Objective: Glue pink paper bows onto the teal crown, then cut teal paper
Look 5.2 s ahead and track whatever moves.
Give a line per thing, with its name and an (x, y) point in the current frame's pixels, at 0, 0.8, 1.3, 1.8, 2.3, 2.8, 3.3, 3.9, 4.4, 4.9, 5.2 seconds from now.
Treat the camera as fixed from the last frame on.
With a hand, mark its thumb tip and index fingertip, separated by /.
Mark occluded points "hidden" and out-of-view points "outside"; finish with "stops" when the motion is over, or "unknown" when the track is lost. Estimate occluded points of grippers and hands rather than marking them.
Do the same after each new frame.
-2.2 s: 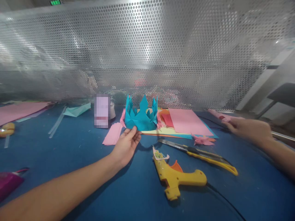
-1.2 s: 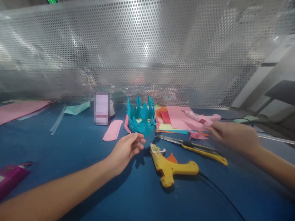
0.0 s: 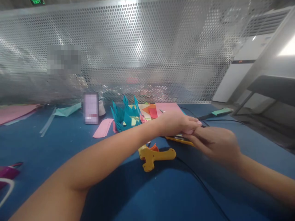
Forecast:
pink glue gun: (194, 125) (189, 142) (188, 119) (197, 114) (206, 109) (206, 113) (199, 112) stops
yellow glue gun: (152, 157) (152, 157) (152, 157) (152, 157) (152, 157) (152, 157) (150, 155) (166, 143) (157, 138) (167, 137) (157, 133)
long translucent glue stick: hidden hidden hidden (203, 155) (233, 94) (226, 97) (215, 154) (185, 134) (190, 130) (194, 156) (190, 132)
left hand: (187, 127)/(198, 126) (191, 143)/(197, 151) (184, 123)/(199, 125) unknown
right hand: (189, 133)/(195, 140) (200, 149)/(213, 161) (197, 134)/(208, 140) (210, 154)/(222, 161) (232, 104)/(240, 107) (225, 103)/(229, 110) (171, 161)/(167, 153) (187, 149)/(179, 146) (197, 136)/(198, 139) (181, 158)/(189, 160) (200, 138)/(198, 138)

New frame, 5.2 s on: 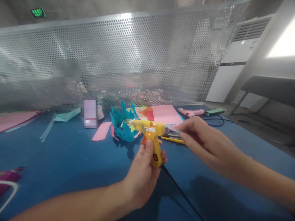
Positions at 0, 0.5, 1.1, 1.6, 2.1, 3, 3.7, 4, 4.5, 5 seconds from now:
teal paper crown: (124, 125) (124, 125) (124, 125) (124, 125) (124, 125) (124, 125) (124, 125) (124, 125) (124, 125) (116, 120)
yellow glue gun: (151, 133) (148, 131) (149, 131) (154, 136) (154, 136) (152, 129) (153, 123) (155, 124) (133, 117) (142, 104)
long translucent glue stick: (175, 130) (174, 131) (174, 133) (177, 138) (176, 137) (189, 137) (182, 138) (183, 137) (163, 131) (158, 111)
left hand: (149, 137)/(156, 140) (150, 137)/(156, 143) (155, 140)/(155, 148) (164, 148)/(163, 157) (163, 146)/(162, 151) (159, 138)/(163, 145) (133, 151)/(131, 142) (112, 148)/(110, 141) (112, 158)/(116, 145) (118, 131)/(118, 130)
right hand: (183, 134)/(182, 135) (187, 135)/(181, 136) (182, 134)/(183, 138) (177, 137)/(179, 144) (177, 136)/(180, 146) (175, 143)/(177, 135) (147, 129)/(141, 137) (149, 129)/(142, 136) (128, 122)/(123, 122) (139, 108)/(133, 109)

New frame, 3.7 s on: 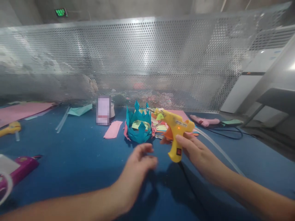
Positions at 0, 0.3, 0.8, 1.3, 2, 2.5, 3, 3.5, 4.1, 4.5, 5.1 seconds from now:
teal paper crown: (139, 125) (139, 125) (139, 125) (144, 123) (136, 115) (132, 109) (139, 101) (141, 112) (142, 115) stops
yellow glue gun: (177, 128) (177, 129) (152, 118) (166, 107) (168, 122) (176, 116) (178, 114) (171, 122) (171, 127) (172, 127) (175, 125)
long translucent glue stick: (218, 149) (216, 147) (189, 137) (185, 115) (200, 126) (207, 124) (224, 120) (218, 125) (213, 130) stops
left hand: (156, 155)/(153, 145) (130, 148)/(127, 141) (131, 158)/(131, 146) (136, 132)/(136, 131) (123, 117)/(129, 112) (120, 109)/(126, 106) (137, 106)/(137, 104) (138, 115)/(142, 115) (139, 117)/(143, 117) stops
right hand: (175, 134)/(164, 141) (175, 134)/(164, 140) (151, 124)/(143, 124) (167, 112)/(158, 112) (166, 128)/(170, 138) (174, 123)/(170, 131) (176, 120)/(181, 136) (168, 128)/(174, 143) (168, 131)/(168, 142) (167, 132)/(172, 146) (170, 131)/(175, 143)

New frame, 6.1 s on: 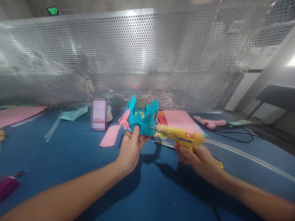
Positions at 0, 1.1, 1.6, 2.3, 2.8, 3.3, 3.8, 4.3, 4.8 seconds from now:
teal paper crown: (142, 119) (137, 116) (138, 116) (137, 117) stops
yellow glue gun: (184, 139) (210, 130) (229, 130) (222, 136) (216, 141) stops
long translucent glue stick: (249, 156) (262, 149) (257, 150) (249, 151) stops
pink paper bow: hidden (194, 140) (194, 140) (194, 139) (191, 139) (186, 136) (151, 129) (147, 127) (147, 127)
left hand: (140, 124)/(141, 130) (135, 123)/(133, 133) (136, 124)/(133, 133) (138, 126)/(137, 128) (141, 127)/(140, 127) (140, 127)/(140, 126) (141, 128)/(139, 129) (138, 127)/(141, 129) (143, 130)/(143, 129)
right hand: (179, 145)/(183, 158) (214, 128)/(207, 141) (230, 126)/(230, 142) (188, 138)/(188, 137) (188, 137)/(189, 140) (188, 138)/(185, 139) (162, 136)/(156, 137) (155, 135)/(151, 132) (151, 136)/(151, 133)

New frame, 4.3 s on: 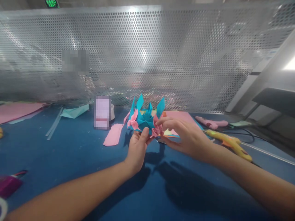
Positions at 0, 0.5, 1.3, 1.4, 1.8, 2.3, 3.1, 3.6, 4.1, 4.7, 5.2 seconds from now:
teal paper crown: (145, 118) (145, 118) (147, 118) (147, 119) (149, 120) (151, 122) (153, 123) stops
pink paper bow: (157, 127) (157, 127) (157, 129) (157, 130) (158, 132) (159, 134) stops
left hand: (148, 127)/(150, 128) (153, 130)/(153, 129) (159, 132)/(154, 123) (160, 133)/(155, 122) (162, 135)/(160, 125) (164, 137)/(162, 127) (164, 137)/(164, 135) (164, 136)/(164, 134) (165, 137)/(164, 130) (166, 137)/(164, 131) (169, 139)/(166, 135)
right hand: (164, 135)/(162, 132) (161, 136)/(163, 133) (169, 127)/(158, 129) (170, 125)/(160, 127) (168, 127)/(163, 130) (168, 126)/(164, 131) (170, 129)/(165, 131) (167, 132)/(163, 131) (167, 133)/(164, 132) (166, 135)/(163, 139) (165, 135)/(163, 137)

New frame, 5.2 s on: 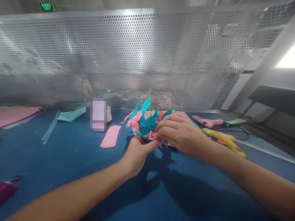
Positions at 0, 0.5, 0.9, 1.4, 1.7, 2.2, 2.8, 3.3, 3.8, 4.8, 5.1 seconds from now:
teal paper crown: (148, 123) (148, 122) (148, 121) (147, 120) (148, 120) (139, 114) (147, 115) (146, 112) (145, 110) (141, 107) (137, 106)
pink paper bow: (153, 135) (151, 135) (151, 134) (150, 131) (146, 127) (136, 120) (135, 122) (135, 117) (135, 115) (131, 112) (127, 110)
left hand: (163, 139)/(160, 135) (165, 138)/(161, 137) (164, 136)/(161, 135) (159, 136)/(156, 132) (151, 133)/(148, 125) (139, 126)/(134, 126) (137, 127)/(136, 120) (137, 122)/(133, 122) (138, 122)/(134, 121) (134, 119)/(130, 118) (130, 116)/(126, 113)
right hand: (159, 134)/(158, 137) (159, 135)/(156, 139) (158, 135)/(155, 138) (168, 128)/(156, 132) (186, 111)/(181, 101) (165, 127)/(166, 117) (161, 127)/(164, 125) (149, 132)/(155, 129) (140, 140)/(143, 149) (176, 151)/(186, 179) (196, 171)/(179, 165)

